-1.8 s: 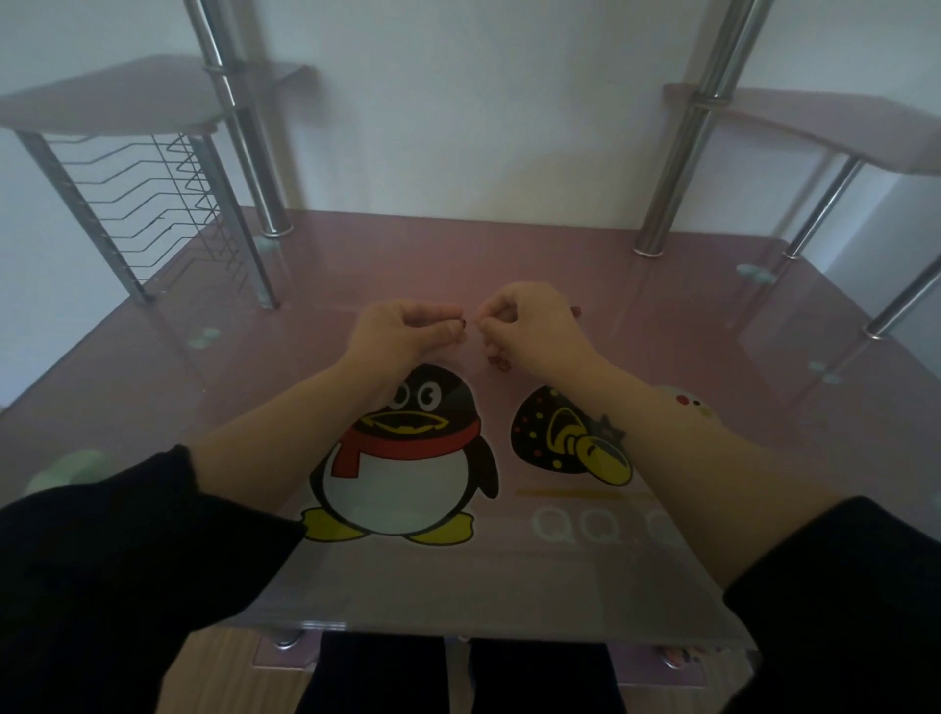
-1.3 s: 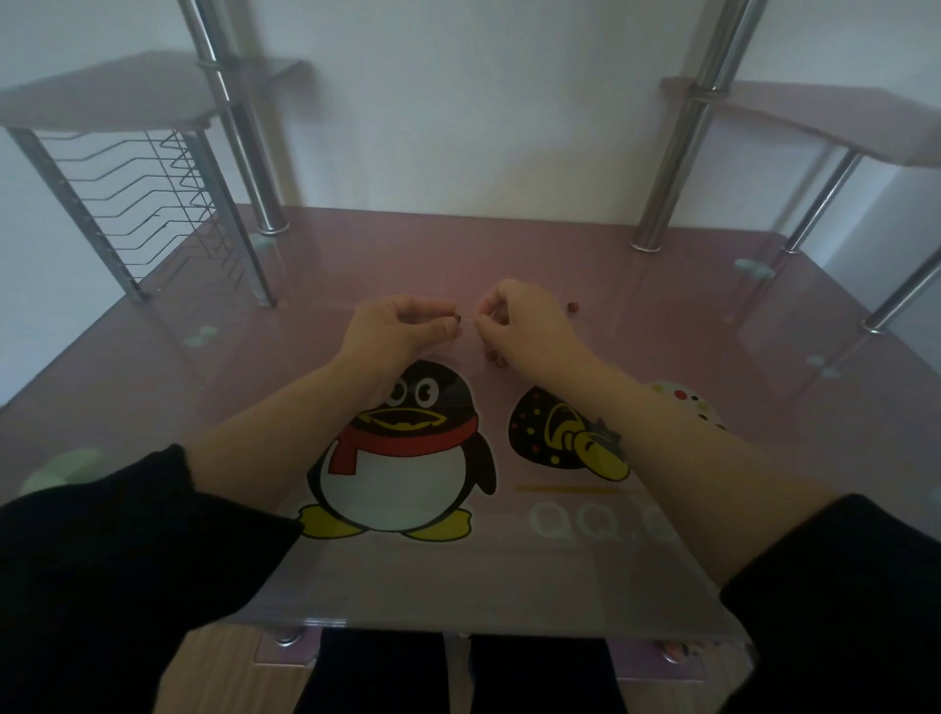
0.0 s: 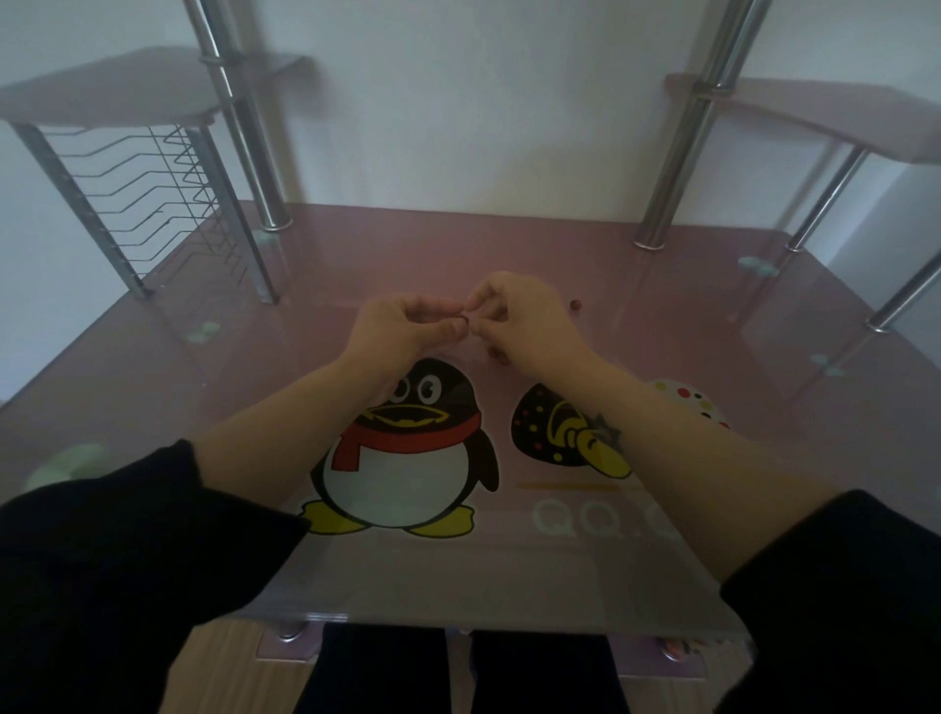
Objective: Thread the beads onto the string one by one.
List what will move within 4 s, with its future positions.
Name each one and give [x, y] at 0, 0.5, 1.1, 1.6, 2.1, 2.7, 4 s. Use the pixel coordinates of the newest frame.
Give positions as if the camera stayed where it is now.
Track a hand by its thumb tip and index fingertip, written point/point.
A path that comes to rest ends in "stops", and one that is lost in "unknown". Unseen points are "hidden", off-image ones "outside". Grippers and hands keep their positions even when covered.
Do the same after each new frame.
thin clear string: hidden hidden hidden [470, 302] [489, 315] hidden [519, 290]
small reddish-brown bead: [465, 317] [468, 315] [467, 321] [482, 320] [498, 318] [509, 314] hidden
left hand: [469, 329]/[460, 312] [465, 321]/[459, 317] [464, 328]/[459, 320] [478, 300]/[469, 292] [478, 311]/[481, 309] [509, 337]/[513, 330] [506, 311]/[505, 308]
right hand: [471, 316]/[470, 308] [466, 320]/[464, 310] [471, 317]/[469, 313] [478, 326]/[466, 289] [501, 319]/[502, 335] [521, 310]/[524, 326] [527, 283]/[523, 295]

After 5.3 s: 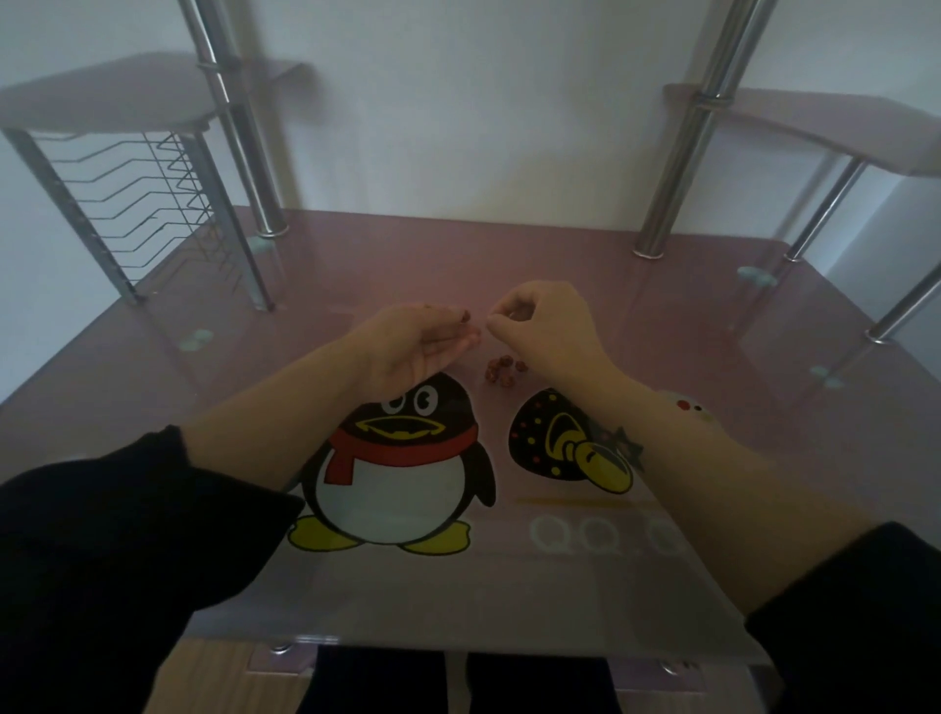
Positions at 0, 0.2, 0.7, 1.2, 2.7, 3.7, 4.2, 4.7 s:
thin clear string: [484, 318] [485, 317] [489, 320] [493, 319] hidden [496, 307] [511, 330] [509, 326]
small reddish-brown bead: [466, 315] [473, 322] [475, 324] [475, 323] [475, 324] [500, 310] [524, 335] hidden
left hand: [462, 318]/[468, 318] [467, 328]/[476, 317] [466, 328]/[474, 316] [464, 329]/[475, 319] [471, 312]/[481, 326] [482, 275]/[489, 288] [488, 319]/[490, 310] [528, 328]/[531, 318]
right hand: [489, 311]/[489, 318] [489, 309]/[491, 316] [493, 309]/[493, 316] [500, 311]/[500, 317] [475, 326]/[476, 319] [498, 322]/[496, 318] [526, 328]/[528, 340] [564, 335]/[564, 346]

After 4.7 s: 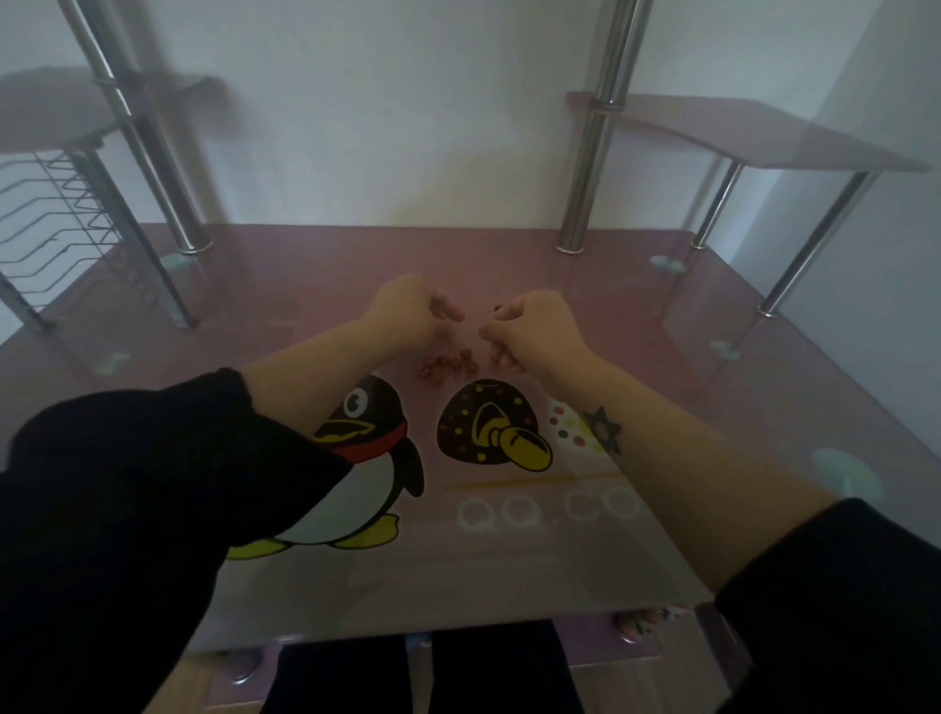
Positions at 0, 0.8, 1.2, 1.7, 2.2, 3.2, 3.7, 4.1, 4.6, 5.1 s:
thin clear string: [432, 324] [428, 319] [415, 321] [414, 323] [413, 325] [410, 322] hidden hidden hidden [425, 319]
left hand: [454, 325]/[458, 316] [407, 337]/[417, 322] [395, 320]/[405, 318] [393, 322]/[404, 316] [391, 325]/[401, 313] [399, 325]/[407, 312] [399, 322]/[403, 317] [403, 328]/[410, 323] [397, 291]/[395, 284] [413, 306]/[408, 299]
right hand: [486, 329]/[488, 340] [436, 316]/[442, 329] [422, 315]/[421, 318] [420, 315]/[422, 325] [416, 316]/[425, 330] [413, 313]/[417, 329] [408, 314]/[408, 315] [411, 318]/[408, 315] [409, 336]/[408, 326] [432, 321]/[432, 327]

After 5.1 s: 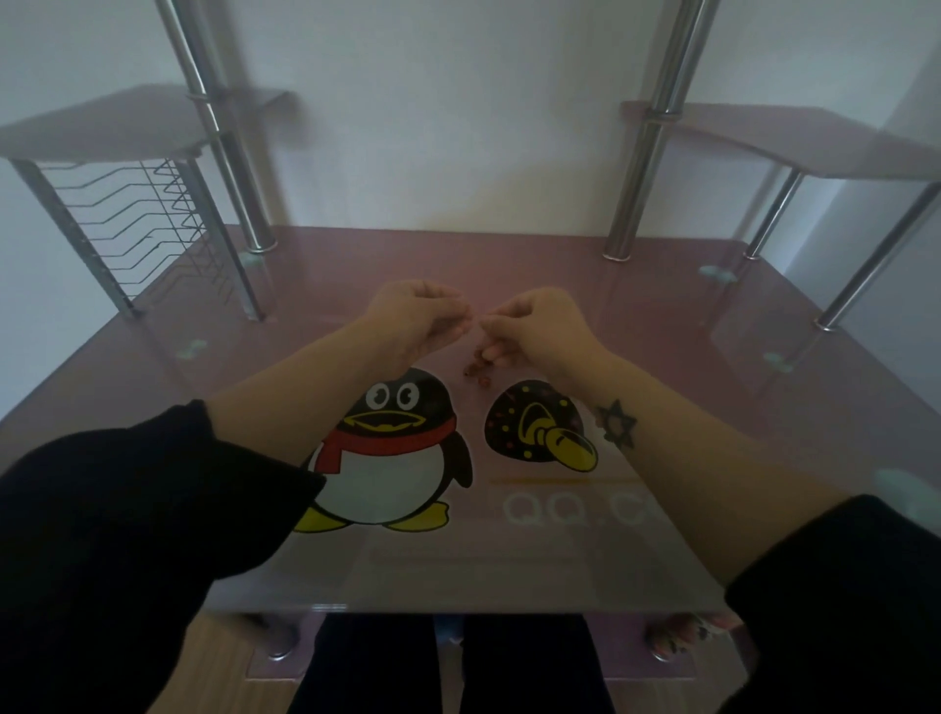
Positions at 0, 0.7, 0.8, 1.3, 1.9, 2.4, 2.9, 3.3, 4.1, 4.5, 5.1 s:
thin clear string: [476, 319] hidden hidden hidden [498, 329] [478, 322] stops
small reddish-brown bead: [482, 324] [538, 331] [539, 331] hidden hidden hidden hidden hidden hidden hidden hidden
small reddish-brown bead: hidden hidden hidden hidden [479, 331] [464, 326] stops
left hand: [466, 306]/[461, 300] [523, 345]/[525, 340] [522, 344]/[523, 341] [509, 337]/[501, 344] [477, 336]/[482, 327] [456, 331]/[465, 324] [453, 333]/[460, 320] [451, 332]/[459, 319] [452, 333]/[460, 321] stops
right hand: [483, 322]/[483, 327] [543, 342]/[542, 354] [543, 342]/[542, 354] [528, 335]/[532, 352] [505, 320]/[507, 328] [483, 312]/[485, 318] [484, 318]/[485, 325] [480, 322]/[482, 331] [473, 315]/[476, 319] [475, 314]/[478, 320] [475, 319]/[482, 326]

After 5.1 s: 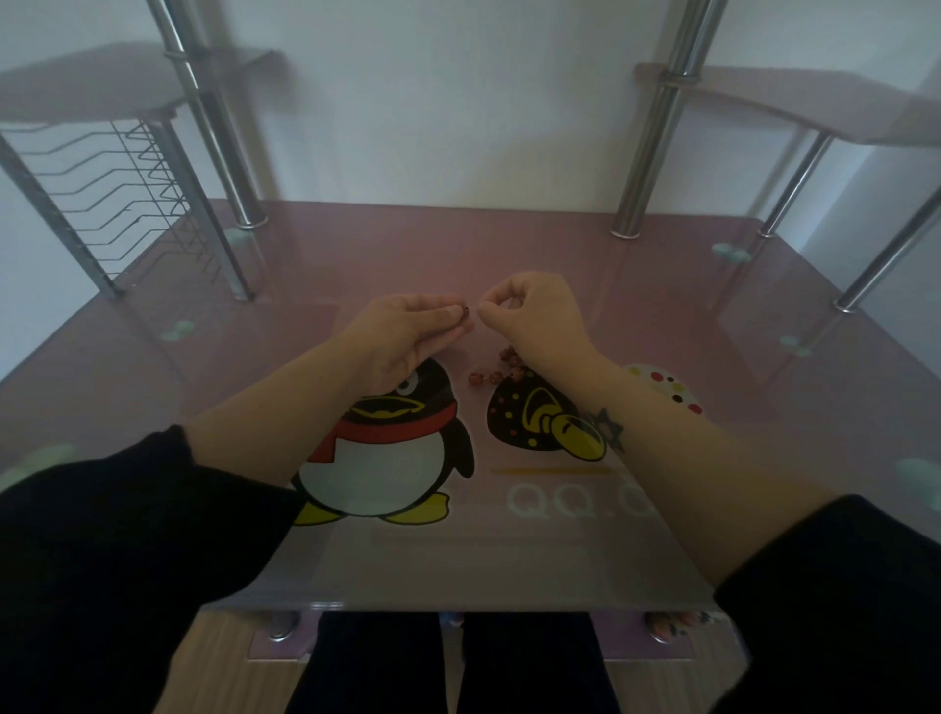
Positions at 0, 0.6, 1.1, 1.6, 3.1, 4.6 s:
thin clear string: [475, 308] [476, 308] [478, 308] [474, 308] [471, 319] [490, 339]
small reddish-brown bead: [465, 311] [465, 311] [466, 311] [468, 311] [480, 321] [492, 348]
left hand: [457, 318]/[463, 308] [458, 316]/[463, 306] [457, 315]/[463, 304] [460, 316]/[464, 306] [459, 312]/[455, 295] [491, 371]/[496, 366]
right hand: [477, 299]/[485, 307] [480, 303]/[485, 310] [479, 302]/[485, 309] [473, 301]/[482, 310] [478, 312]/[489, 318] [497, 334]/[495, 336]

